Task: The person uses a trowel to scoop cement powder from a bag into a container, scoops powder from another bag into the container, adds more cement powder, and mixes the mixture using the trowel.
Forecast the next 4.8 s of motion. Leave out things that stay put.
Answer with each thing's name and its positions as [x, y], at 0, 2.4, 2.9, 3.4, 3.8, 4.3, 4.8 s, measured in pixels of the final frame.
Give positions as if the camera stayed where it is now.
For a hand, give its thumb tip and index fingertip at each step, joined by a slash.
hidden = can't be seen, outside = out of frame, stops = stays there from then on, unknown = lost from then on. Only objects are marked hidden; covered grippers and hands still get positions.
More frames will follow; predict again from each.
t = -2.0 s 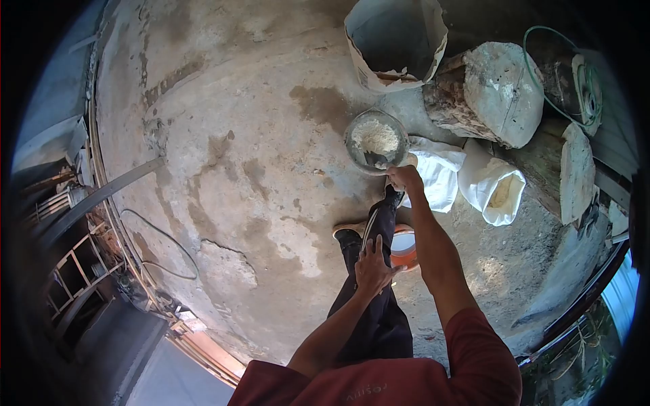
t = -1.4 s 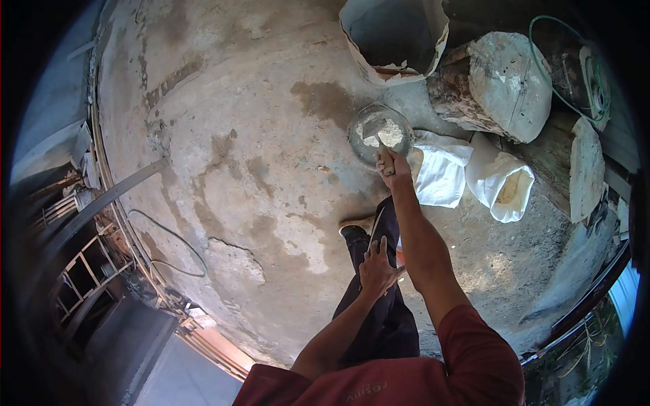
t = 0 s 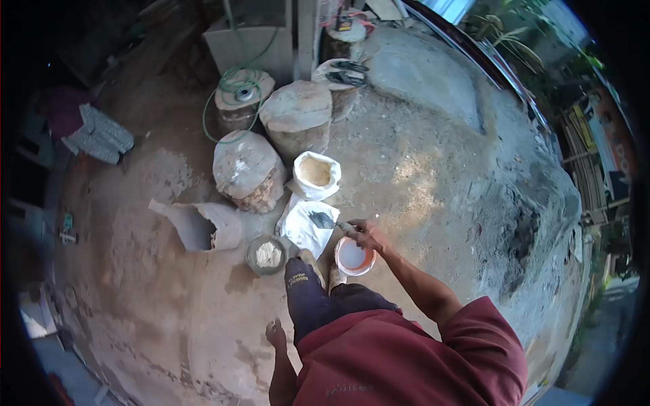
metal trowel with wooden handle: [328, 222] hidden hidden hidden [205, 240] [199, 236] [196, 244]

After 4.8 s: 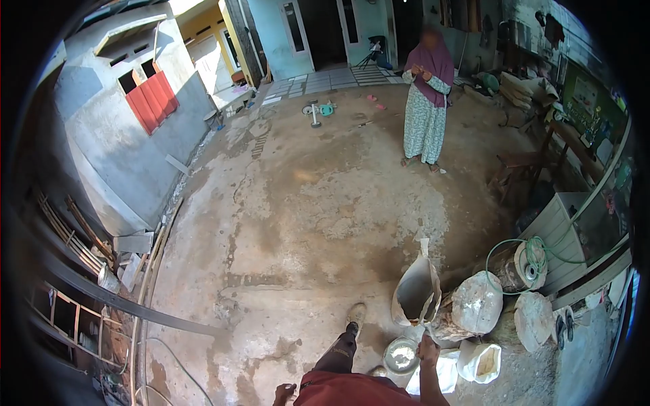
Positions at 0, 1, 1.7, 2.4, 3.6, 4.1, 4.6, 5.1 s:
metal trowel with wooden handle: [425, 321] [437, 300] [426, 309] [409, 313] [410, 301] [414, 296] [419, 289] [418, 297]
left hand: [298, 382]/[292, 382] [365, 348]/[350, 322] [352, 326]/[348, 304] [351, 324]/[347, 306] [347, 326]/[343, 309] [344, 334]/[341, 315] [343, 348]/[338, 328] [342, 355]/[338, 334]
right hand: [426, 333]/[422, 336] [437, 317]/[443, 314] [421, 315]/[421, 317] [405, 316]/[411, 317] [407, 304]/[414, 305] [406, 307]/[414, 307] [412, 303]/[416, 302] [410, 314]/[415, 313]

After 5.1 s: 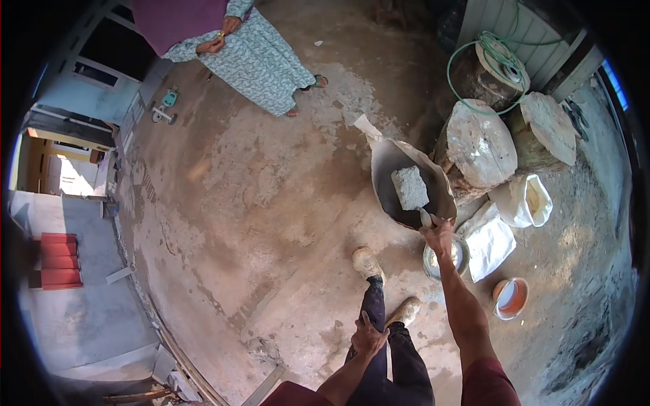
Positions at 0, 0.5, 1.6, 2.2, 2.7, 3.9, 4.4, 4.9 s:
metal trowel with wooden handle: [413, 196] [424, 202] [464, 268] [447, 271] [450, 270] [458, 263] [461, 253] [452, 262]
left hand: [388, 327]/[362, 309] [390, 330]/[365, 311] [380, 330]/[364, 304] [378, 325]/[363, 299] [384, 324]/[369, 298] [389, 305]/[369, 281] [391, 288]/[370, 265] [391, 281]/[370, 258]
right hand: [423, 225]/[427, 217] [435, 237]/[437, 229] [462, 296]/[468, 287] [438, 289]/[441, 288] [449, 283]/[448, 285] [463, 267]/[467, 268] [463, 269]/[465, 264] [455, 279]/[456, 273]

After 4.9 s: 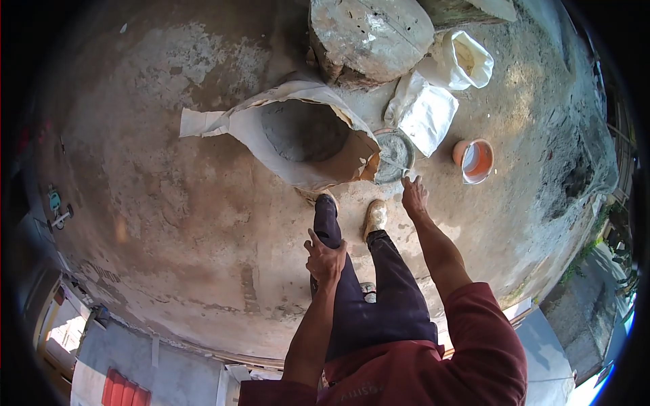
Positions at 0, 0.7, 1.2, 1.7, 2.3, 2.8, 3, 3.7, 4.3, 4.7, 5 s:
metal trowel with wooden handle: [397, 167] [403, 170] [399, 163] [395, 158] [406, 158] [408, 165] [410, 171] [423, 191] [417, 186] [401, 178] [405, 170]
right hand: [409, 185]/[406, 177] [415, 185]/[415, 183] [402, 173]/[401, 174] [404, 172]/[404, 168] [412, 164]/[419, 172] [418, 169]/[421, 182] [418, 176]/[417, 191] [419, 208]/[405, 214] [413, 205]/[406, 208] [397, 194]/[399, 196] [406, 184]/[405, 184]

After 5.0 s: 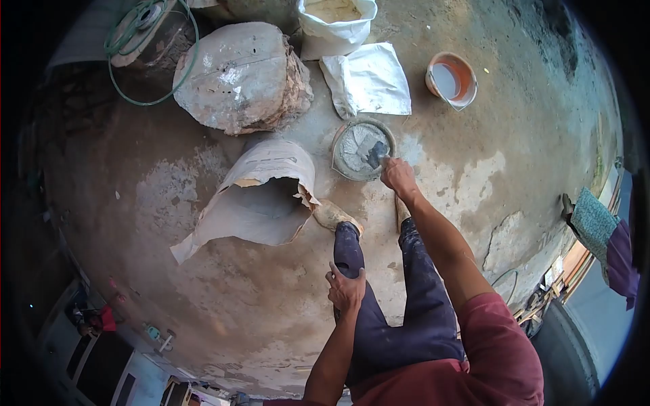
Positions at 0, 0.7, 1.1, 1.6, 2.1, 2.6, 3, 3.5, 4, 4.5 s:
metal trowel with wooden handle: [376, 154] [381, 151] [372, 171] [382, 144] [359, 144] [358, 165] [366, 166] [368, 171] [363, 154] [361, 163]
left hand: [362, 268]/[330, 261] [365, 270]/[333, 264] [363, 270]/[331, 263] [359, 271]/[328, 265] [356, 277]/[327, 272] [370, 282]/[342, 282] [387, 280]/[361, 286] [397, 276]/[372, 283] [395, 275]/[370, 281] [391, 276]/[365, 282]
right hand: [385, 166]/[387, 165] [392, 160]/[395, 167] [384, 179]/[385, 189] [395, 158]/[391, 152] [363, 158]/[365, 158] [377, 177]/[374, 172] [388, 172]/[383, 169] [382, 169]/[377, 162] [384, 152]/[381, 152] [378, 162]/[377, 158]

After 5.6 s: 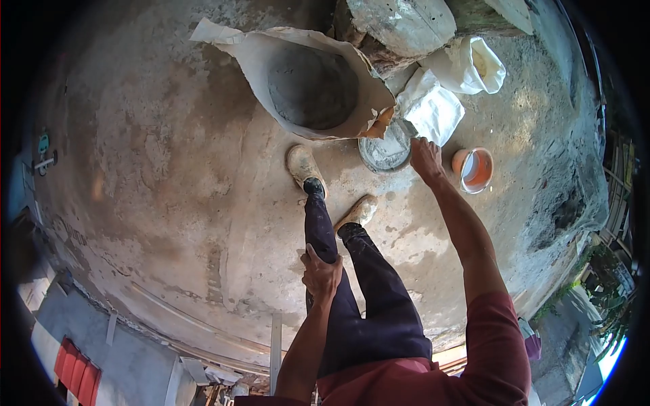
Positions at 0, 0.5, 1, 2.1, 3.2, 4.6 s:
metal trowel with wooden handle: [407, 133] [399, 136] [385, 154] [398, 161] [399, 147] [403, 167]
right hand: [416, 146]/[416, 146] [403, 149]/[402, 150] [391, 173]/[390, 170] [406, 186]/[403, 178] [413, 150]/[416, 146] [429, 170]/[425, 170]

